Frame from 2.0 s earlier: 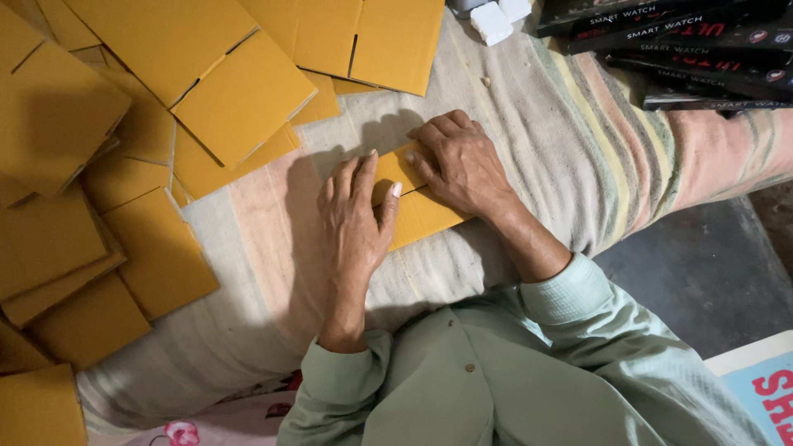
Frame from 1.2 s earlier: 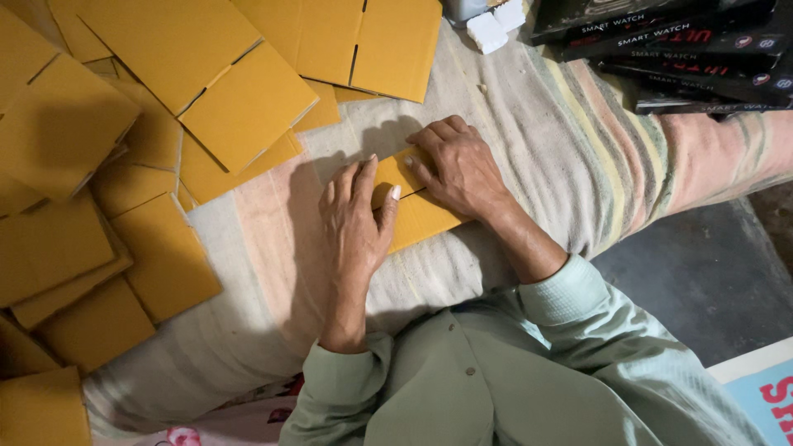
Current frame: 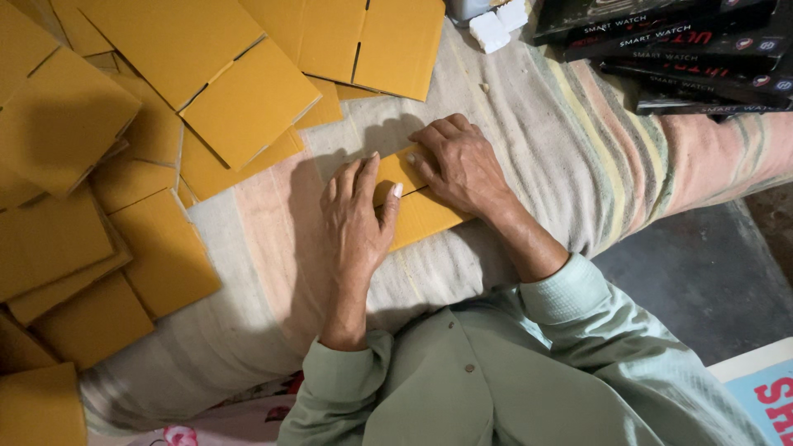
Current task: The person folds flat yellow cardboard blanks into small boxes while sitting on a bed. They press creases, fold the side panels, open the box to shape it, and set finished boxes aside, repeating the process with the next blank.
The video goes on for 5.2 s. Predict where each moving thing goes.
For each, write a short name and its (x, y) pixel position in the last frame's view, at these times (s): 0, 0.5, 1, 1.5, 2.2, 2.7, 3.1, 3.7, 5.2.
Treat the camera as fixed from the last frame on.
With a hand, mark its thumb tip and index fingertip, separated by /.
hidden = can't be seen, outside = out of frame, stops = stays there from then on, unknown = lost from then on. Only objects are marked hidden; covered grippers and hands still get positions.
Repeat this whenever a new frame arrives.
left hand: (397, 187)/(373, 156) (397, 187)/(373, 155) (396, 186)/(373, 155) (395, 187)/(372, 154) (396, 189)/(372, 155) (396, 189)/(373, 156) (395, 187)/(372, 155) (372, 181)/(367, 146) (351, 171)/(340, 173)
right hand: (416, 159)/(417, 139) (415, 159)/(417, 139) (415, 159)/(417, 140) (414, 159)/(416, 138) (414, 159)/(416, 139) (414, 161)/(416, 139) (413, 159)/(416, 138) (373, 177)/(381, 138) (438, 133)/(452, 97)

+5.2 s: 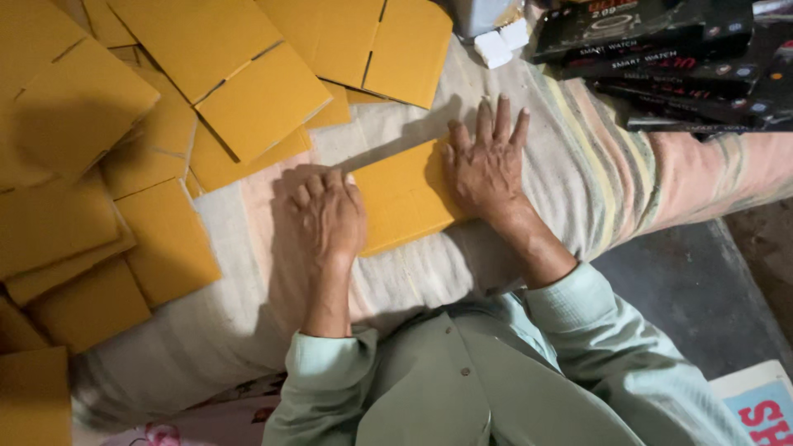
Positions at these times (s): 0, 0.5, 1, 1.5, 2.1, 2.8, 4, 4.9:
left hand: (353, 174)/(341, 175) (361, 170)/(346, 162) (362, 179)/(343, 158) (400, 245)/(360, 199) (392, 252)/(357, 196) (404, 233)/(387, 186) (383, 160)/(374, 170) (382, 160)/(371, 172)
right hand: (439, 141)/(454, 108) (424, 143)/(437, 110) (436, 152)/(447, 107) (445, 224)/(458, 166) (464, 215)/(459, 164) (424, 229)/(408, 184) (385, 168)/(401, 161) (400, 158)/(414, 154)

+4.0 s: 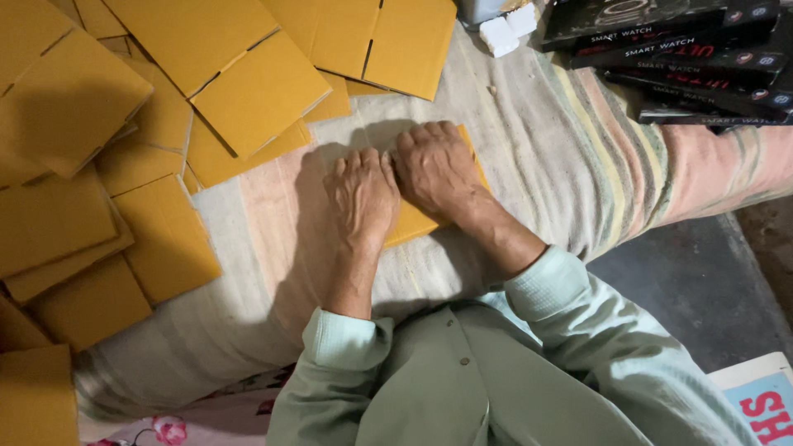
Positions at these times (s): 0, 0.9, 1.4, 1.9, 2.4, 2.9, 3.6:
left hand: (385, 153)/(376, 163) (384, 153)/(373, 165) (383, 153)/(370, 165) (394, 152)/(370, 162) (383, 188)/(349, 157) (378, 191)/(352, 156) (381, 195)/(355, 162)
right hand: (387, 161)/(404, 154) (402, 151)/(417, 146) (407, 144)/(424, 141) (410, 158)/(427, 119) (415, 168)/(431, 122) (423, 171)/(431, 123) (410, 187)/(430, 134)

